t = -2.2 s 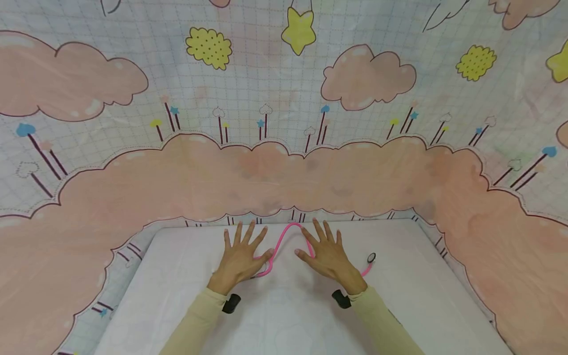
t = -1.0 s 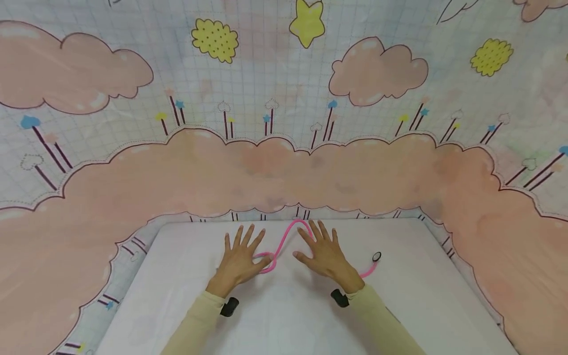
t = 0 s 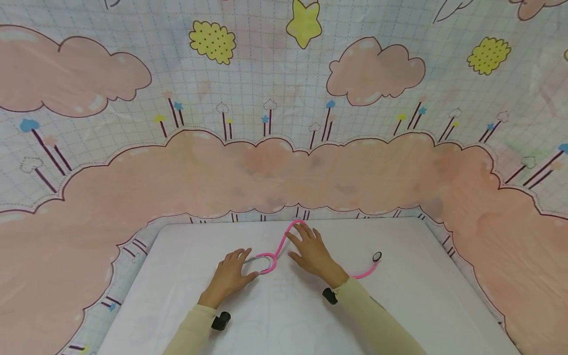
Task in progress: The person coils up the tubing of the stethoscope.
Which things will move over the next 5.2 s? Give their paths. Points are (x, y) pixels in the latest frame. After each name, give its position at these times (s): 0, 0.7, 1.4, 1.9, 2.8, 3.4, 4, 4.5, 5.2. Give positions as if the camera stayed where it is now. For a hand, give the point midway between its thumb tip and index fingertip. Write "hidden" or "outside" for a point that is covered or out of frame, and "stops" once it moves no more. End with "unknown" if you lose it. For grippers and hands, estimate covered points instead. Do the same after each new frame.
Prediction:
pink stethoscope: (285, 237) (284, 242) (284, 251) (284, 249) (289, 243) (292, 247) (293, 252) (295, 251) (299, 264)
left hand: (249, 262) (243, 268) (243, 268) (243, 269) (249, 261) (250, 261) (259, 266) (270, 269) (277, 275)
right hand: (281, 243) (279, 247) (284, 249) (284, 246) (292, 244) (300, 246) (296, 246) (291, 240) (284, 246)

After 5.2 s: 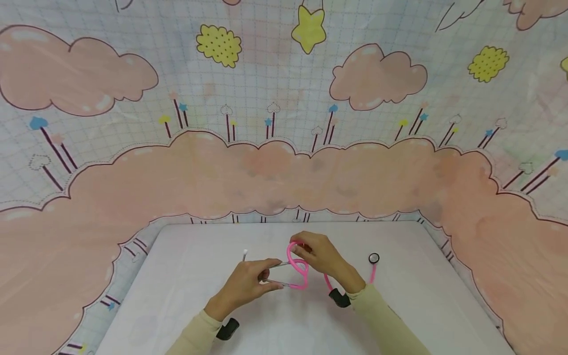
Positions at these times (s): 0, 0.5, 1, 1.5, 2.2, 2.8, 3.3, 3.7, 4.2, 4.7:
pink stethoscope: (300, 264) (302, 264) (300, 260) (283, 247) (276, 250) (273, 254) (274, 253) (283, 257) (288, 266) (292, 270)
left hand: (278, 276) (281, 273) (277, 266) (264, 250) (257, 244) (256, 247) (258, 251) (267, 258) (272, 267) (278, 272)
right hand: (285, 248) (283, 253) (282, 256) (284, 266) (291, 277) (295, 287) (296, 280) (293, 275) (294, 265) (291, 253)

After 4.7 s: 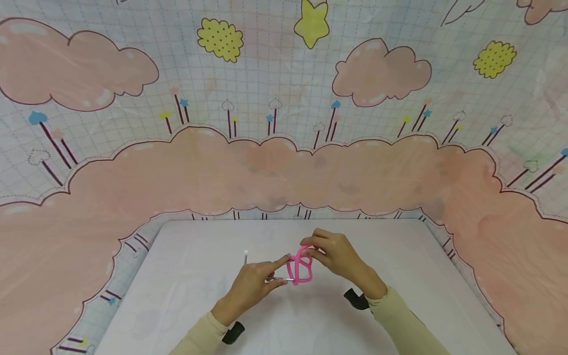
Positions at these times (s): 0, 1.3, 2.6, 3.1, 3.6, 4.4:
pink stethoscope: (297, 268) (303, 272) (287, 257) (276, 248) (277, 247) (282, 252)
left hand: (283, 270) (289, 273) (273, 261) (264, 252) (263, 250) (268, 254)
right hand: (296, 252) (290, 253) (297, 263) (294, 269) (296, 273) (298, 279)

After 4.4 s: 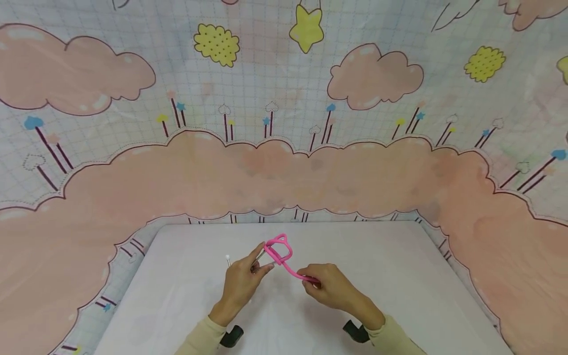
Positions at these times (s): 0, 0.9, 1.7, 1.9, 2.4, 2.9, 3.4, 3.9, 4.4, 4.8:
pink stethoscope: (278, 253) (289, 267) (294, 280) (297, 283) (298, 286) (300, 287) (299, 283) (294, 273) (285, 262) (281, 257)
left hand: (264, 255) (275, 268) (281, 280) (283, 283) (285, 286) (286, 285) (286, 282) (280, 271) (272, 262) (269, 258)
right hand: (294, 280) (294, 276) (293, 273) (292, 272) (290, 271) (290, 267) (288, 266) (291, 262) (292, 264) (287, 269)

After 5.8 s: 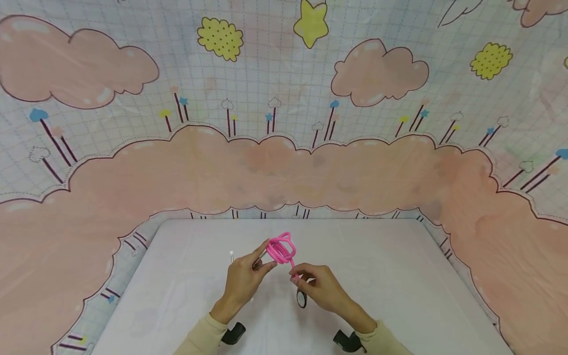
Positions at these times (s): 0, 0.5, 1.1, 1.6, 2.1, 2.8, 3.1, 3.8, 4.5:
pink stethoscope: (280, 251) (281, 254) (283, 255) (287, 256) (288, 257) (288, 255) (290, 255) (287, 257) (292, 263)
left hand: (268, 253) (269, 255) (272, 256) (275, 259) (276, 259) (276, 257) (278, 258) (277, 259) (282, 264)
right hand: (284, 276) (283, 278) (286, 272) (291, 274) (292, 274) (292, 268) (294, 266) (296, 257) (293, 255)

